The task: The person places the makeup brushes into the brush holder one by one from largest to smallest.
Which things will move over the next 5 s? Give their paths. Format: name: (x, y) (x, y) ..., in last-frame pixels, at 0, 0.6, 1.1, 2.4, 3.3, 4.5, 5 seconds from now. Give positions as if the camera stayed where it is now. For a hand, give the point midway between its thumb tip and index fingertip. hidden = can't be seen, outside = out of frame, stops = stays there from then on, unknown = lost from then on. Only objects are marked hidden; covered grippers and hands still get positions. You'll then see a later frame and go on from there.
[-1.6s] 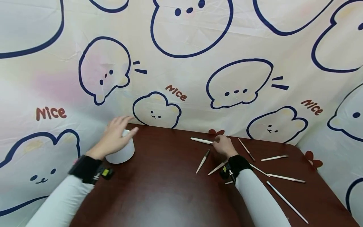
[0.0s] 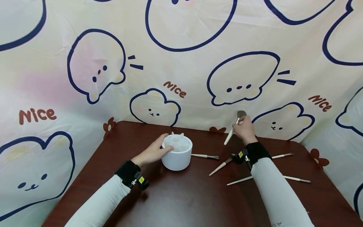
white round brush holder: (176, 153) (189, 161) (189, 162) stops
large fluffy powder brush: (235, 127) (221, 118) (202, 127) (188, 135) stops
medium brush with round tan head: (222, 166) (222, 166) (222, 166) (222, 166) (225, 168) (211, 128) (200, 135)
left hand: (177, 140) (189, 146) (187, 146) (190, 146) stops
right hand: (243, 123) (226, 115) (207, 125) (211, 135) (232, 163) (213, 128) (202, 141)

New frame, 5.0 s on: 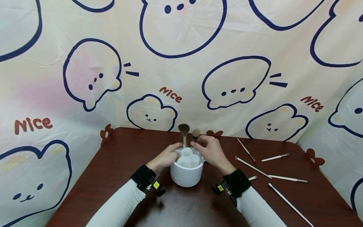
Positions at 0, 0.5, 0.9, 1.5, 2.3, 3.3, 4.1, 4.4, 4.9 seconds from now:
flat brush with dark ferrule: (208, 161) (208, 161) (206, 161) (218, 169) (215, 135) (196, 139) (187, 140) stops
right hand: (198, 144) (204, 144) (210, 157) (224, 162) (222, 129) (203, 140) (206, 141) (228, 139) (253, 162)

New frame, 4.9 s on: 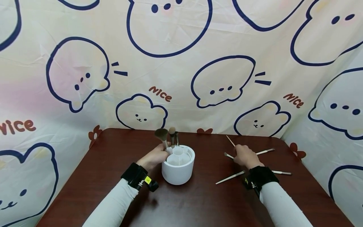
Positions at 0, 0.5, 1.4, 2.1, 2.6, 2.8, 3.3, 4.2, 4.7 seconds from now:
slim cream blending brush: (238, 161) (237, 157) (190, 131) (185, 138) stops
long pale blue-white brush: (269, 195) (269, 195) (269, 195) (269, 195) (269, 195) (269, 195) (269, 195) (277, 197) (245, 159)
right hand: (241, 157) (241, 155) (197, 129) (190, 141) (191, 141) (202, 139) (246, 153) (275, 186) (249, 151)

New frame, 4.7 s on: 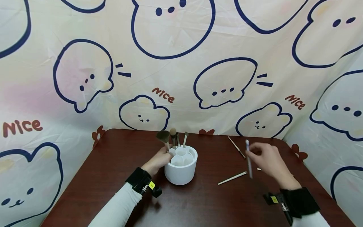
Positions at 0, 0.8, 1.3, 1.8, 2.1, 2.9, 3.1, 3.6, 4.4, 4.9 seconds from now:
long pale blue-white brush: (249, 159) (196, 137) (193, 144) stops
slim cream eyeshadow brush: (260, 170) (260, 170) (260, 170) (260, 170) (278, 175) (277, 186) (280, 186) (260, 162) (204, 146) (196, 150)
right hand: (252, 152) (201, 137) (198, 147) (251, 147) (282, 164) (278, 176) (280, 175) (264, 151) (211, 144) (201, 152)

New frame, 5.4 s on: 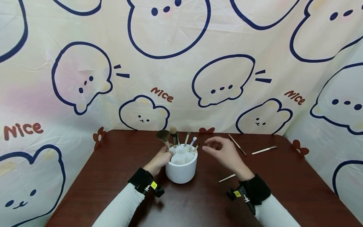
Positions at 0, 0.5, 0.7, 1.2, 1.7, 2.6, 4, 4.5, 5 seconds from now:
slim cream brush with silver ferrule: (229, 178) (229, 178) (236, 177) (244, 185) (236, 163) (199, 143) (192, 141) stops
small cream brush with dark tip: (264, 150) (264, 150) (264, 150) (264, 150) (264, 150) (264, 150) (264, 150) (265, 158) (268, 155)
right hand: (211, 146) (239, 163) (241, 172) (248, 176) (240, 154) (204, 145) (264, 147) (272, 155) (273, 153)

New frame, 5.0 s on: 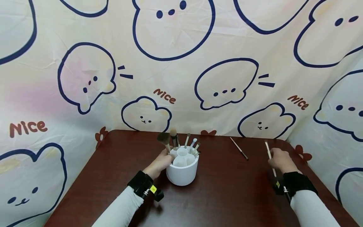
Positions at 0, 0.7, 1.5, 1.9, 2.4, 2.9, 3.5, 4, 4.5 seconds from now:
small cream brush with dark tip: (271, 159) (221, 142) (195, 153) stops
thin pinkish brush with dark tip: (239, 149) (239, 149) (239, 149) (239, 149) (238, 146) (238, 147) (240, 169) (225, 151) hidden
right hand: (275, 158) (225, 143) (200, 158) (209, 154) (244, 145) (242, 152) (247, 168) (230, 152) unknown

